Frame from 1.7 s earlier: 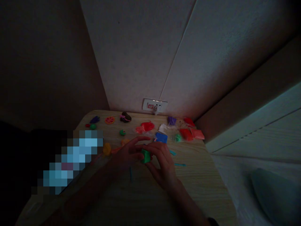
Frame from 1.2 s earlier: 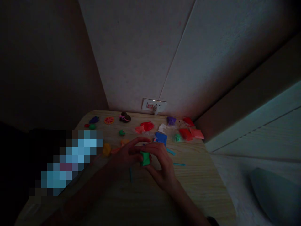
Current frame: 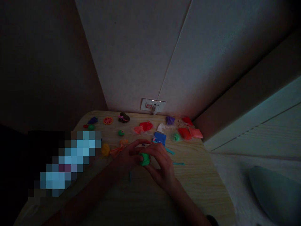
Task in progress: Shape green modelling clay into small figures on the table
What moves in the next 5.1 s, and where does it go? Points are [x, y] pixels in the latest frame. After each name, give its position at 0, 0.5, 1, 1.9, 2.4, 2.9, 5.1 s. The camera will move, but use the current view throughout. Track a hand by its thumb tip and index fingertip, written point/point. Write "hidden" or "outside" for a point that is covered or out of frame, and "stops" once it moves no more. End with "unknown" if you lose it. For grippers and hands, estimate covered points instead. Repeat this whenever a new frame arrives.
bright green clay piece: [146, 159] [153, 147] [156, 105] [148, 151] [145, 156] [145, 156] [141, 164]
left hand: [145, 160]/[150, 143] [141, 142]/[144, 140] [184, 219]/[182, 220] [149, 153]/[149, 155] [147, 156]/[147, 154] [144, 156]/[145, 154] [138, 165]/[141, 165]
right hand: [142, 162]/[140, 154] [152, 148]/[151, 144] [151, 107]/[153, 104] [147, 155]/[144, 147] [147, 158]/[142, 148] [140, 169]/[140, 148] [138, 173]/[132, 157]

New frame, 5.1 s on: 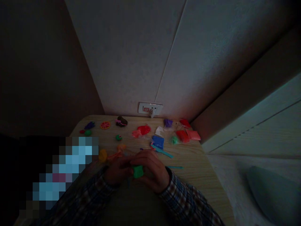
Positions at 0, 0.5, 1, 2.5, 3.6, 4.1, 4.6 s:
bright green clay piece: [138, 171] [137, 168] [137, 172] [139, 160] [138, 166] stops
right hand: [135, 182]/[129, 165] [136, 175]/[130, 161] [137, 177]/[130, 165] [141, 162]/[136, 153] [137, 168]/[132, 160] stops

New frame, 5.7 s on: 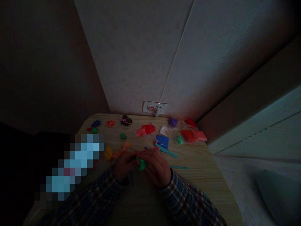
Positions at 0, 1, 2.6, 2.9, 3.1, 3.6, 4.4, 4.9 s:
bright green clay piece: [142, 164] [142, 162] [142, 157] [143, 160] [144, 163] [145, 164] [144, 166] [144, 168]
right hand: [143, 166]/[137, 156] [142, 165]/[136, 155] [141, 167]/[139, 151] [142, 165]/[138, 153] [142, 165]/[136, 155] [144, 167]/[138, 155] [143, 169]/[136, 157] [142, 170]/[136, 157]

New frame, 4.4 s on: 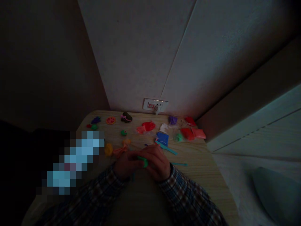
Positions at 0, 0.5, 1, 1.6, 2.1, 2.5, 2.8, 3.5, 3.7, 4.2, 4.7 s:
bright green clay piece: [144, 162] [145, 163] [145, 160] [147, 159] [124, 143] [107, 131] [115, 133] [138, 147] stops
small round green clay figure: [124, 133] [124, 133] [124, 133] [124, 133] [124, 133] [124, 133] [127, 130] [142, 139] stops
right hand: [143, 164]/[137, 153] [143, 165]/[137, 153] [142, 163]/[137, 151] [140, 172]/[139, 157] [150, 154]/[143, 136] [124, 136]/[121, 128] [127, 132]/[127, 129] [140, 136]/[143, 137] [140, 138]/[143, 138] [140, 140]/[142, 139] [139, 141]/[141, 139]

